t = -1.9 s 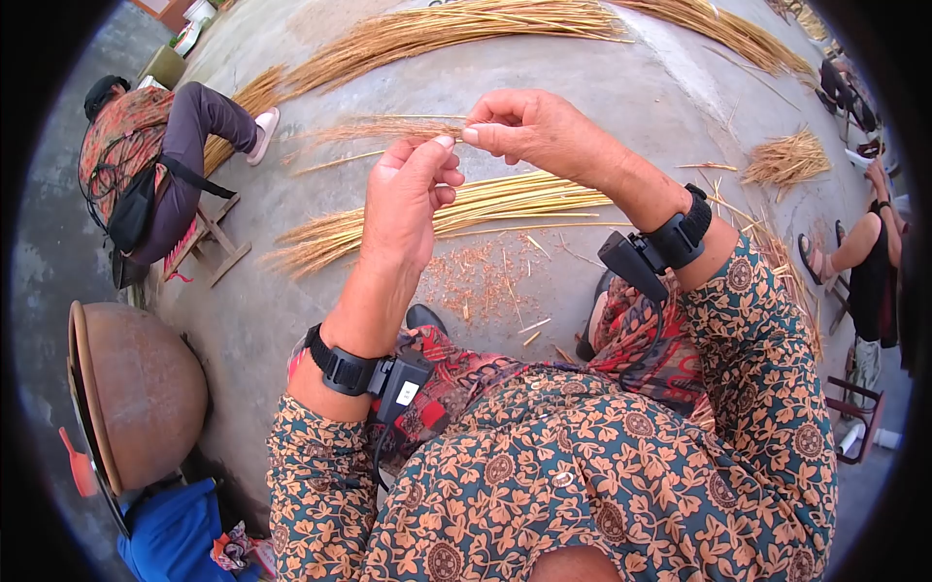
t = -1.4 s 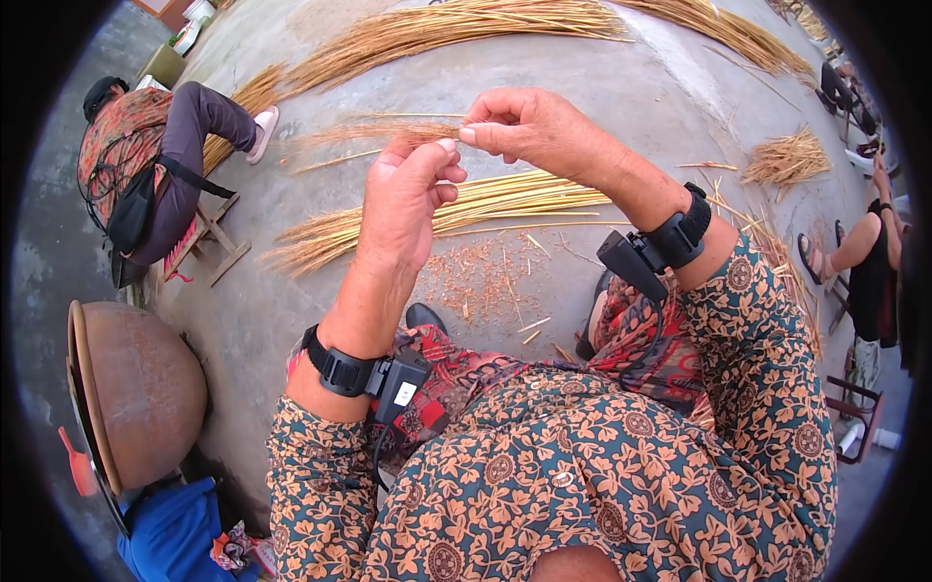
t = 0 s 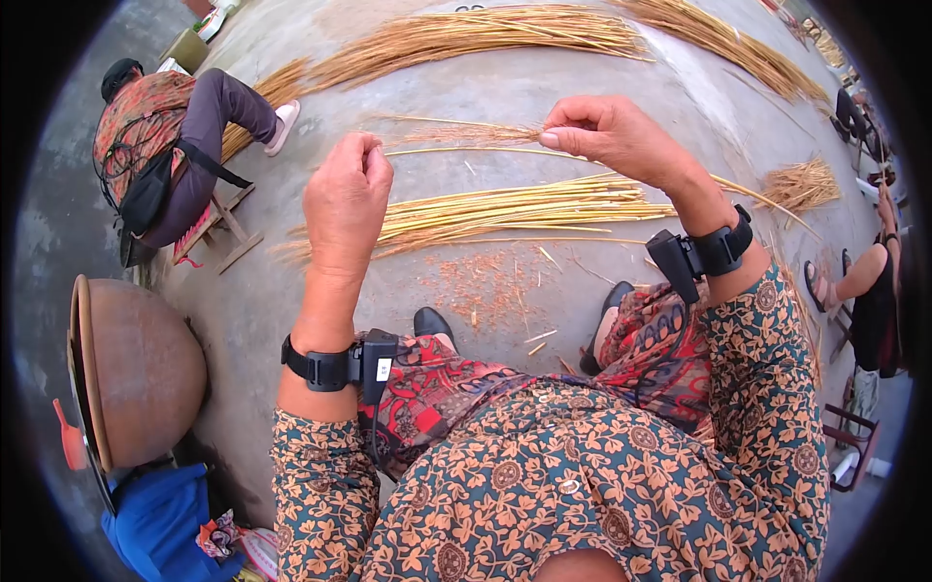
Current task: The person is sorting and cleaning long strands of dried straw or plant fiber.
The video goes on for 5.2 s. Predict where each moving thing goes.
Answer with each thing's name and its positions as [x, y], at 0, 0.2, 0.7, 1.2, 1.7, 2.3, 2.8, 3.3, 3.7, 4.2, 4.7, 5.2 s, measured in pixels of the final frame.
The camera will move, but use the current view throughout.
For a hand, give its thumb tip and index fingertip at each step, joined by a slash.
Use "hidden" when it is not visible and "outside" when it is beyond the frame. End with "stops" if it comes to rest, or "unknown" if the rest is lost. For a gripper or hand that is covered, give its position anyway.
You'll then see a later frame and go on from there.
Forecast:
long straw stalk with feathery tip: [604, 148] [618, 144] [704, 164] [658, 178] [522, 140] [466, 145] [553, 117] [532, 119] stops
thin straw stalk with reddish seed tip: hidden hidden hidden hidden hidden [518, 236] [518, 236] [518, 236] [524, 228] [582, 219] [648, 170] [543, 166]
left hand: [375, 152]/[371, 144] [351, 138]/[348, 132] [411, 177]/[408, 194] [561, 173]/[565, 158] [376, 124]/[391, 123] [275, 158]/[284, 163] [470, 309]/[475, 262] [442, 337]/[451, 275] [406, 321]/[402, 250] [411, 211]/[404, 185] [509, 206]/[502, 198] [502, 175]/[492, 167]
right hand: [545, 139]/[553, 142] [530, 134]/[540, 137] [534, 134]/[541, 127] [434, 171]/[437, 160] [584, 133]/[573, 95] [615, 172]/[606, 178] [629, 129]/[625, 121] [567, 193]/[569, 187] [561, 225]/[559, 220] [592, 221]/[587, 216] [586, 187]/[576, 178] [580, 170]/[572, 167]

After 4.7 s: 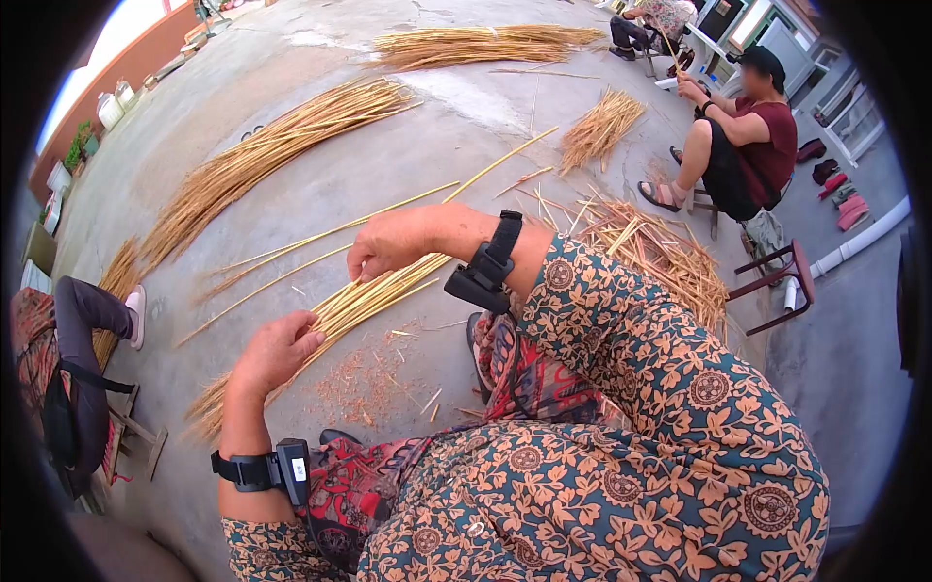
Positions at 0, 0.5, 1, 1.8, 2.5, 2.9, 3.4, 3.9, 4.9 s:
thin straw stalk with reddish seed tip: [400, 242] [310, 299] [374, 256] [356, 267] [356, 270] [355, 270] [355, 266] [361, 264] [368, 253]
left hand: [318, 332]/[312, 326] [299, 311]/[291, 307] [227, 287]/[232, 290] [291, 283]/[298, 286] [303, 295]/[313, 293] [283, 305]/[292, 301] [268, 291]/[286, 289] [276, 311]/[288, 317] [282, 301]/[290, 298]
right hand: [368, 281]/[360, 277] [352, 273]/[349, 271] [356, 255]/[360, 265] [322, 275]/[329, 282] [324, 280]/[331, 282] [320, 278]/[328, 276] [331, 273]/[340, 273] [329, 278]/[341, 271] [334, 264]/[349, 264]

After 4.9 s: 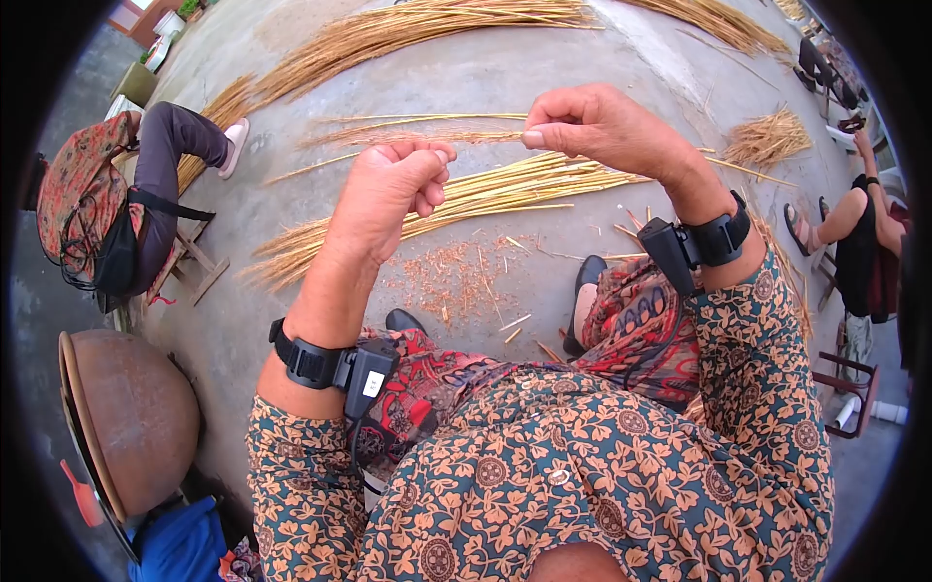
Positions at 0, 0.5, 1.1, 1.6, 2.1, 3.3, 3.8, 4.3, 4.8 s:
thin straw stalk with reddish seed tip: [597, 141] [595, 148] [571, 152] [559, 159] [600, 145] [579, 178] [571, 181] stops
left hand: [443, 154]/[452, 156] [457, 151]/[464, 139] [464, 147]/[472, 148] [454, 164]/[465, 169] [402, 148]/[411, 155] [478, 109]/[496, 118] [470, 107]/[489, 115] [480, 100]/[494, 109] [460, 92]/[482, 106]
right hand: [526, 138]/[538, 146] [529, 138]/[537, 153] [504, 150]/[511, 160] [494, 163]/[510, 167] [535, 139]/[550, 151] [469, 96]/[469, 88] [451, 87]/[451, 76] [464, 80]/[464, 69] [466, 74]/[477, 62]

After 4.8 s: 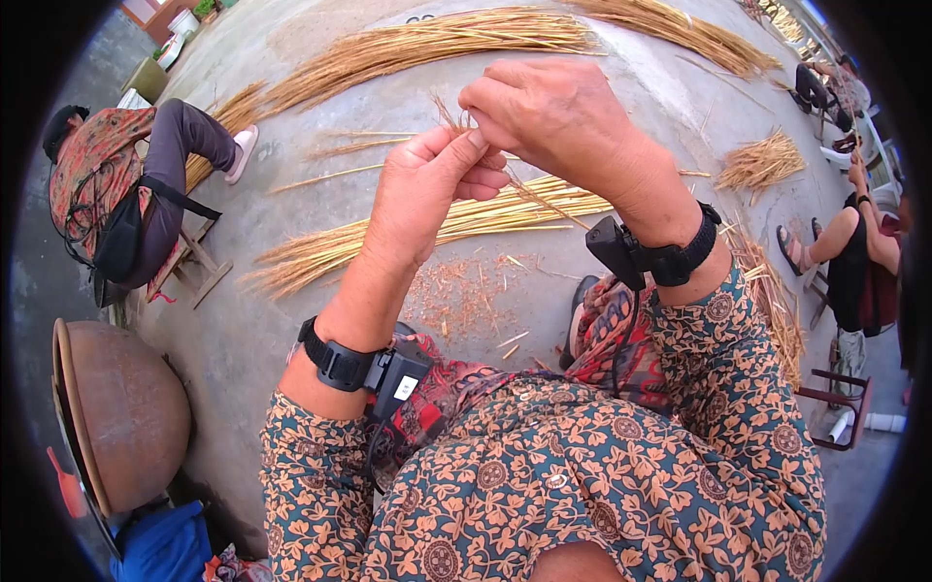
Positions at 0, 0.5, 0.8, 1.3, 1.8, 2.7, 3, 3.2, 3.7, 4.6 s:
thin straw stalk with reddish seed tip: [568, 217] [561, 209] [529, 152] [495, 146] [478, 163] [453, 146] stops
pale straw stalk with seed tip: hidden hidden hidden hidden hidden [518, 256] [515, 257] [509, 251] [500, 163] [502, 171]
left hand: [479, 133]/[496, 144] [366, 112]/[387, 115] [281, 127]/[294, 127] [214, 197]/[225, 194] [266, 160]/[269, 147] [374, 181]/[376, 175] [364, 171]/[365, 169] [363, 165]/[363, 164] [384, 190]/[386, 199] [501, 185]/[506, 187]
right hand: [486, 117]/[496, 107] [499, 171]/[482, 174] [527, 163]/[515, 170] [595, 168]/[591, 160] [566, 174]/[564, 171] [533, 262]/[532, 255] [528, 259]/[529, 254] [532, 240]/[533, 238] [581, 147]/[593, 152] [511, 175]/[495, 167]

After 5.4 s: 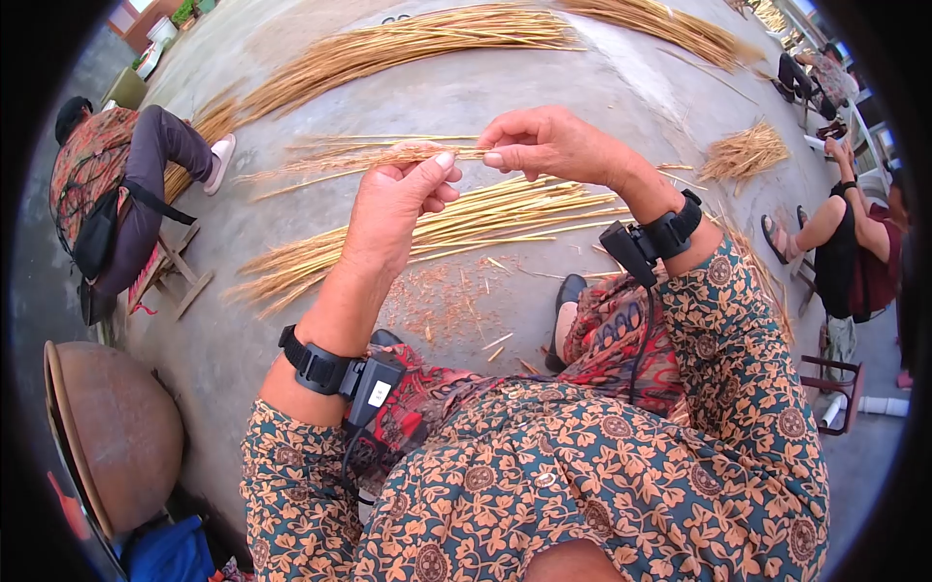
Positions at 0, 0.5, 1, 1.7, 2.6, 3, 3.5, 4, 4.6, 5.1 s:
pale straw stalk with seed tip: [502, 153] [544, 167] [540, 179] [546, 163] [599, 168] [600, 160] [601, 157] [579, 158] [557, 163] [558, 162]
left hand: [445, 160]/[447, 157] [443, 161]/[446, 162] [455, 175]/[455, 175] [431, 167]/[434, 168] [378, 176]/[375, 189] [469, 227]/[468, 228] [451, 233]/[442, 241] [399, 196]/[391, 200] [454, 212]/[454, 221] [450, 223]/[448, 224]
right hand: [488, 156]/[483, 155] [491, 158]/[494, 171] [484, 169]/[482, 177] [481, 159]/[481, 171] [508, 208]/[508, 202] [489, 232]/[488, 220] [482, 237]/[476, 227] [494, 197]/[495, 190] [485, 208]/[486, 197] [488, 206]/[488, 199]

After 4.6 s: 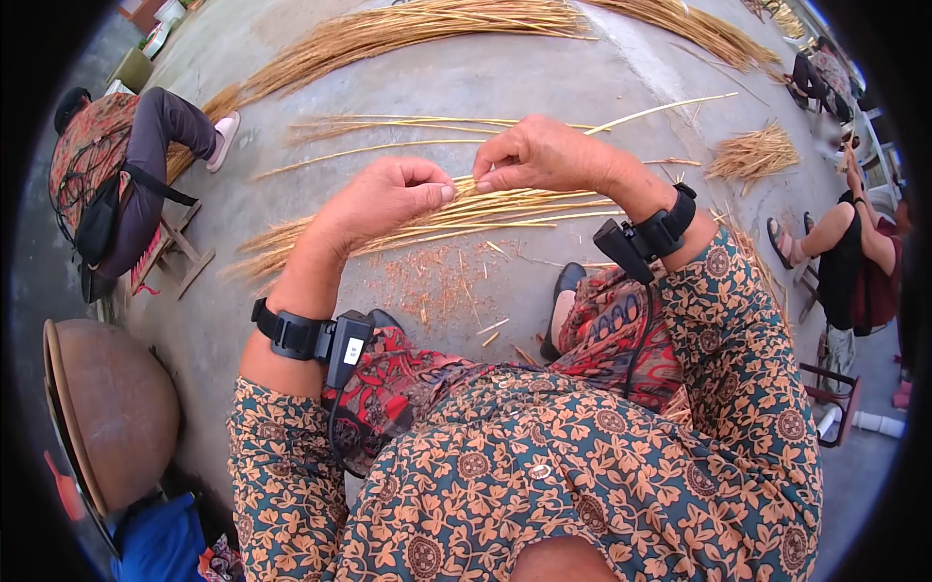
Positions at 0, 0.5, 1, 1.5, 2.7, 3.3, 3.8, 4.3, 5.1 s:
pale straw stalk with seed tip: [561, 145] [563, 145] [565, 147] [566, 141] [523, 161] [451, 208] hidden hidden hidden
bundle of yellow straw stalks: [437, 215] [437, 215] [437, 215] [437, 215] [437, 215] [437, 215] [406, 211] [408, 235] [435, 238]
left hand: [452, 191]/[452, 201] [448, 202]/[447, 204] [424, 198]/[430, 202] [455, 186]/[457, 186] [412, 178]/[409, 171] [329, 225]/[320, 193] [392, 282]/[402, 245] [384, 278]/[394, 240] [417, 285]/[426, 240]
right hand: [485, 188]/[486, 177] [488, 186]/[488, 180] [491, 186]/[494, 178] [486, 170]/[489, 162] [500, 175]/[486, 156] [460, 206]/[451, 188] [437, 214]/[431, 171] [464, 258]/[442, 215] [469, 242]/[451, 226]

